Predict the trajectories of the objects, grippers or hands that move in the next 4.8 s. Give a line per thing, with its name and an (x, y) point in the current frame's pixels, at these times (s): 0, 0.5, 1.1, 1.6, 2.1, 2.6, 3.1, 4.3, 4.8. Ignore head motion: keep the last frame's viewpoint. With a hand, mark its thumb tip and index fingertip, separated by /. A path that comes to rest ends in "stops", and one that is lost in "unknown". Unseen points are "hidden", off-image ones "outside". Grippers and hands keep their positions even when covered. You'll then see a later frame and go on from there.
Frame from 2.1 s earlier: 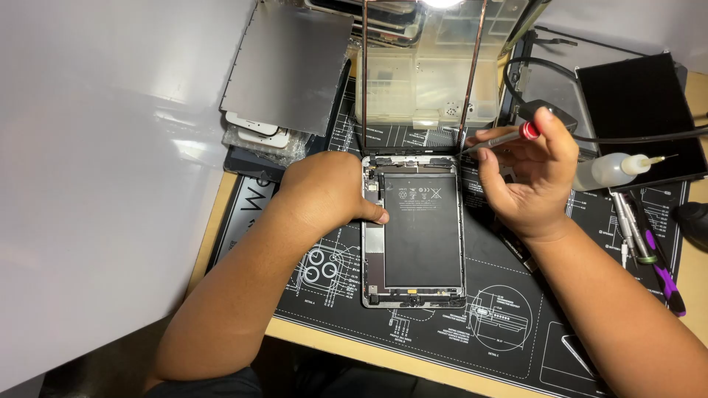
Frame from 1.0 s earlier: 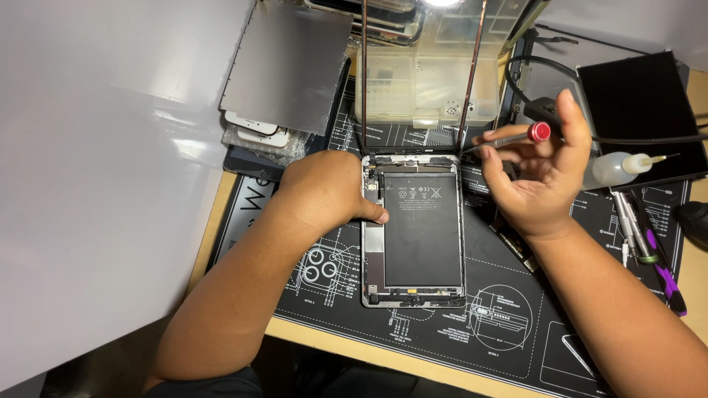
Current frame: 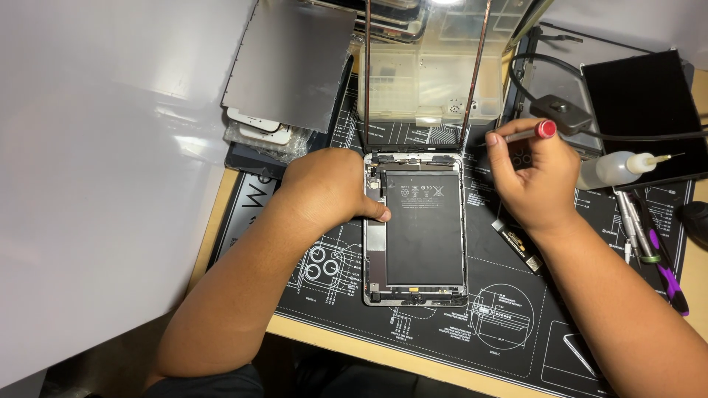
silver precision screwdriver with red cap: (520, 135) (491, 161) (529, 173) (517, 176) (484, 144) (490, 134) (482, 138) (475, 144) (475, 144)
right hand: (495, 135)/(501, 136) (479, 151)/(478, 151) (506, 155)/(493, 157) (495, 158)/(496, 155) (471, 156)/(527, 128) (476, 147)/(521, 114) (467, 153)/(507, 122) (454, 160)/(501, 124) (483, 151)/(502, 121)

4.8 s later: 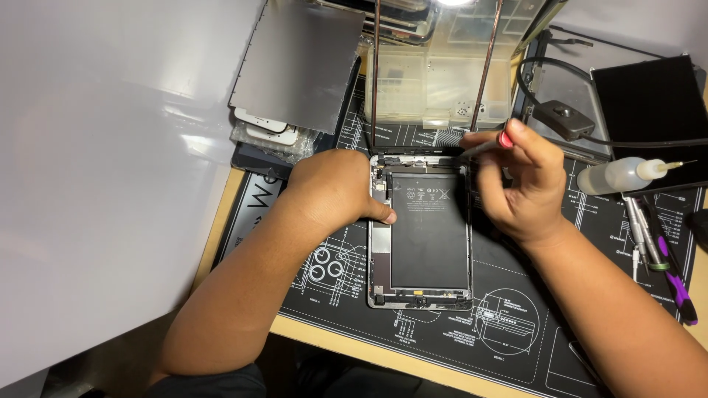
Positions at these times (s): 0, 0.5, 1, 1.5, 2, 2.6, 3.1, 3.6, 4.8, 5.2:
silver precision screwdriver with red cap: (483, 148) (490, 146) (490, 143) (491, 143) (547, 141) (527, 137) (510, 162) (487, 193) (519, 165) (498, 143)
right hand: (491, 155)/(511, 125) (487, 155)/(522, 130) (478, 157)/(520, 126) (484, 156)/(520, 123) (538, 141)/(545, 130) (519, 140)/(523, 129) (500, 159)/(497, 155) (483, 193)/(483, 165) (490, 169)/(497, 145) (476, 158)/(539, 112)

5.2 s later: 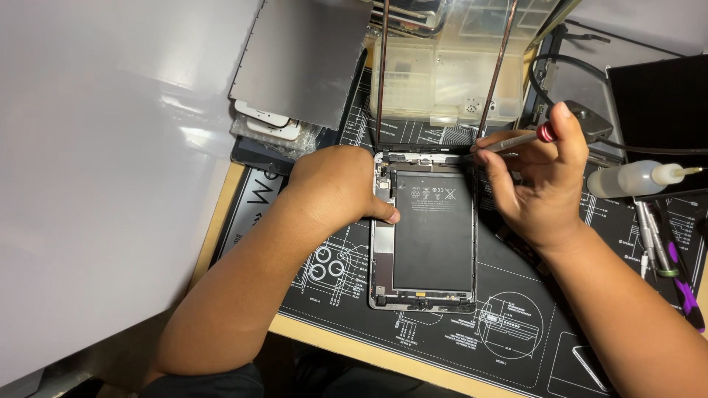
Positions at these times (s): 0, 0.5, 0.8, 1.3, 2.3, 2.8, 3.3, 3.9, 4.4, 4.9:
silver precision screwdriver with red cap: (511, 143) (502, 141) (502, 140) (487, 146) (491, 146) (499, 143) (502, 144) (561, 151) (541, 146) (533, 157)
right hand: (486, 157)/(557, 112) (480, 157)/(532, 118) (481, 158)/(532, 118) (476, 159)/(506, 125) (479, 158)/(510, 129) (484, 149)/(526, 119) (492, 153)/(535, 122) (543, 149)/(557, 146) (519, 151)/(531, 144) (510, 155)/(525, 153)

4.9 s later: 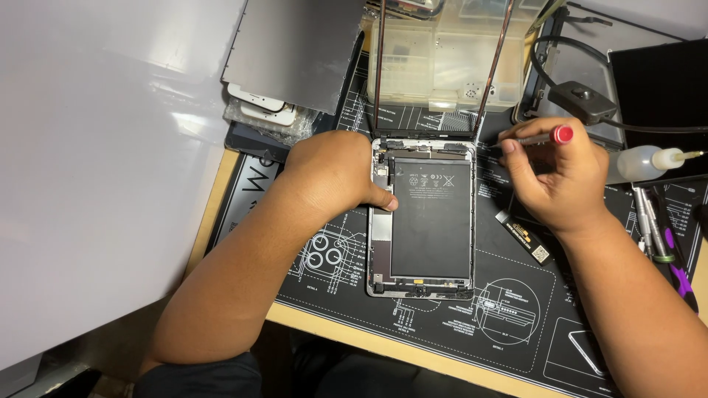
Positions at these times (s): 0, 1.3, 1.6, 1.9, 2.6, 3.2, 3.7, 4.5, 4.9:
silver precision screwdriver with red cap: (533, 140) (530, 157) (539, 156) (570, 190) (530, 153) (549, 163) (533, 160) (524, 162) (522, 162)
left hand: (395, 209)/(352, 189) (396, 209)/(352, 187) (395, 210)/(353, 187) (394, 209)/(353, 185) (382, 207)/(398, 184) (380, 207)/(396, 215) stops
right hand: (509, 139)/(525, 137) (512, 153)/(512, 147) (518, 149)/(510, 146) (551, 181)/(525, 160) (512, 140)/(494, 151) (538, 146)/(505, 160) (513, 161)/(475, 149) (509, 159)/(474, 152) (507, 157)/(473, 152)

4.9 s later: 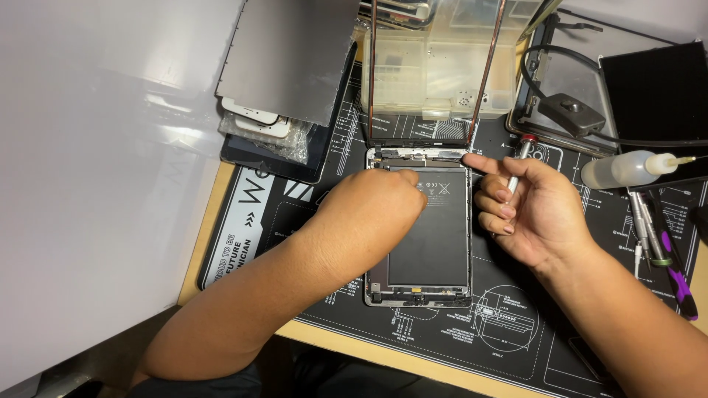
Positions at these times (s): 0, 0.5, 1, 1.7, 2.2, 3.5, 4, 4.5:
silver precision screwdriver with red cap: (518, 169) (516, 173) (440, 267) (438, 252) stops
left hand: (376, 212)/(393, 220) (382, 215)/(403, 218) (392, 199)/(406, 198) (424, 164)/(434, 159) (435, 155)/(435, 151) (416, 156)/(428, 147) (412, 166)/(426, 148) (417, 160)/(431, 151)
right hand: (503, 164)/(469, 160) (503, 166)/(469, 161) (440, 262)/(430, 233) (433, 239)/(431, 204) stops

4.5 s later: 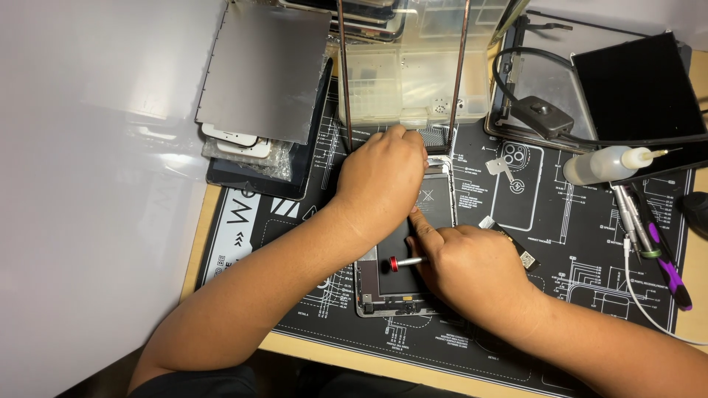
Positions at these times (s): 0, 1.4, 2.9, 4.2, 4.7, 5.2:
left hand: (400, 169)/(412, 159) (420, 159)/(409, 156) (418, 161)/(413, 160) (402, 163)/(409, 154) (396, 172)/(407, 154) (399, 173)/(408, 154)

